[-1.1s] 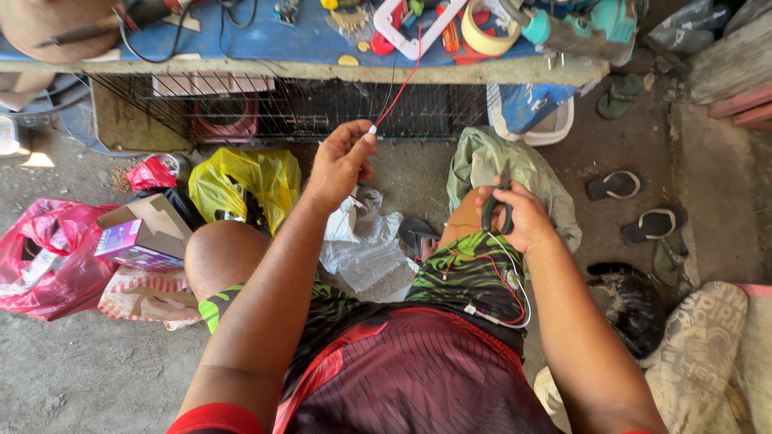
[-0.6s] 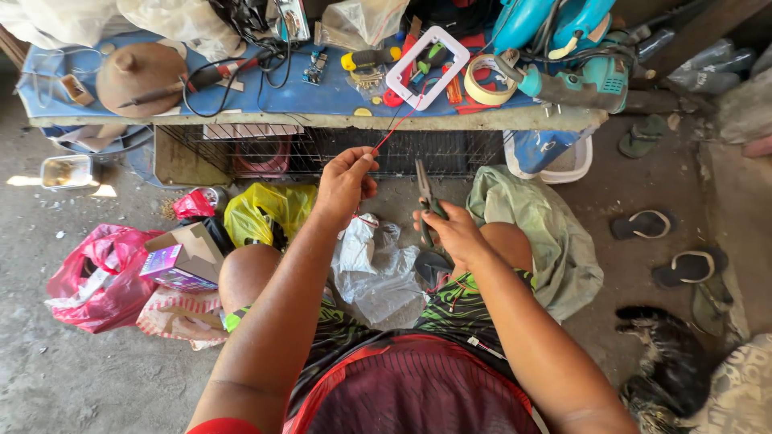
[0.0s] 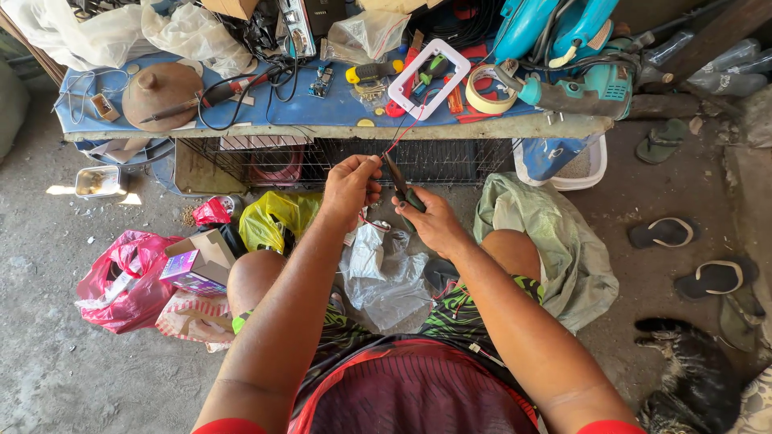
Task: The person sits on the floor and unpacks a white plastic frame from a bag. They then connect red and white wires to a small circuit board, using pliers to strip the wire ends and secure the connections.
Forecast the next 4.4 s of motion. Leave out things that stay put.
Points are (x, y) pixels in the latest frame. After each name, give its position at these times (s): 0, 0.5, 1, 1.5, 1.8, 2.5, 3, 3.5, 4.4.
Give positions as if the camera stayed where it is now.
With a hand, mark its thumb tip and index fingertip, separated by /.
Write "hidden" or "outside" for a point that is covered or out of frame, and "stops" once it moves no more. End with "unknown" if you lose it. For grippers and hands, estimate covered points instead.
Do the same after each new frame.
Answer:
dark green-handled pliers: (403, 188) (403, 187) (404, 189) (421, 191) (420, 204) (470, 68) (478, 83) stops
red and black wire with white connectors: (382, 156) (381, 156) (381, 162) (391, 170) (386, 172) (369, 172) (368, 177) (397, 192) (417, 191)
white and red wire harness with small round board: (482, 352) (482, 352) (482, 352) (482, 352) (482, 352) (482, 352) (482, 352) (510, 328) (527, 325)
left hand: (374, 159)/(377, 166) (374, 158)/(377, 167) (375, 159)/(380, 163) (370, 197)/(373, 200) (351, 210)/(353, 213) (339, 225)/(340, 217) (346, 225)/(345, 214) (393, 246)/(391, 236) (425, 251)/(427, 241)
right hand: (398, 206)/(394, 198) (400, 204)/(395, 193) (401, 207)/(399, 196) (417, 206)/(415, 193) (424, 217)/(418, 209) (453, 114)/(469, 77) (498, 277)/(504, 266) (495, 273)/(497, 271) (548, 273)/(547, 270)

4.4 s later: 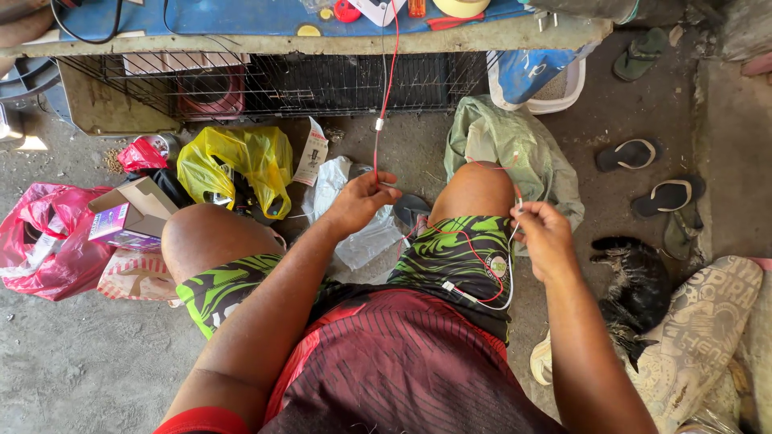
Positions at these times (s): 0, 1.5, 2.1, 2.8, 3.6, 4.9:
red and black wire with white connectors: (379, 124) (348, 118) (347, 119) (332, 112) (342, 121) (344, 112)
white and red wire harness with small round board: (498, 266) (463, 318) stops
left hand: (391, 192)/(393, 181) (329, 190)/(354, 182) (280, 180)/(286, 173) (237, 179)/(246, 172) (338, 130)/(339, 131) (338, 121)/(336, 122)
right hand: (520, 209)/(520, 205) (368, 226)/(360, 219) (493, 161)/(489, 152) (377, 115)/(366, 109) (349, 115)/(343, 117) (350, 105)/(348, 111)

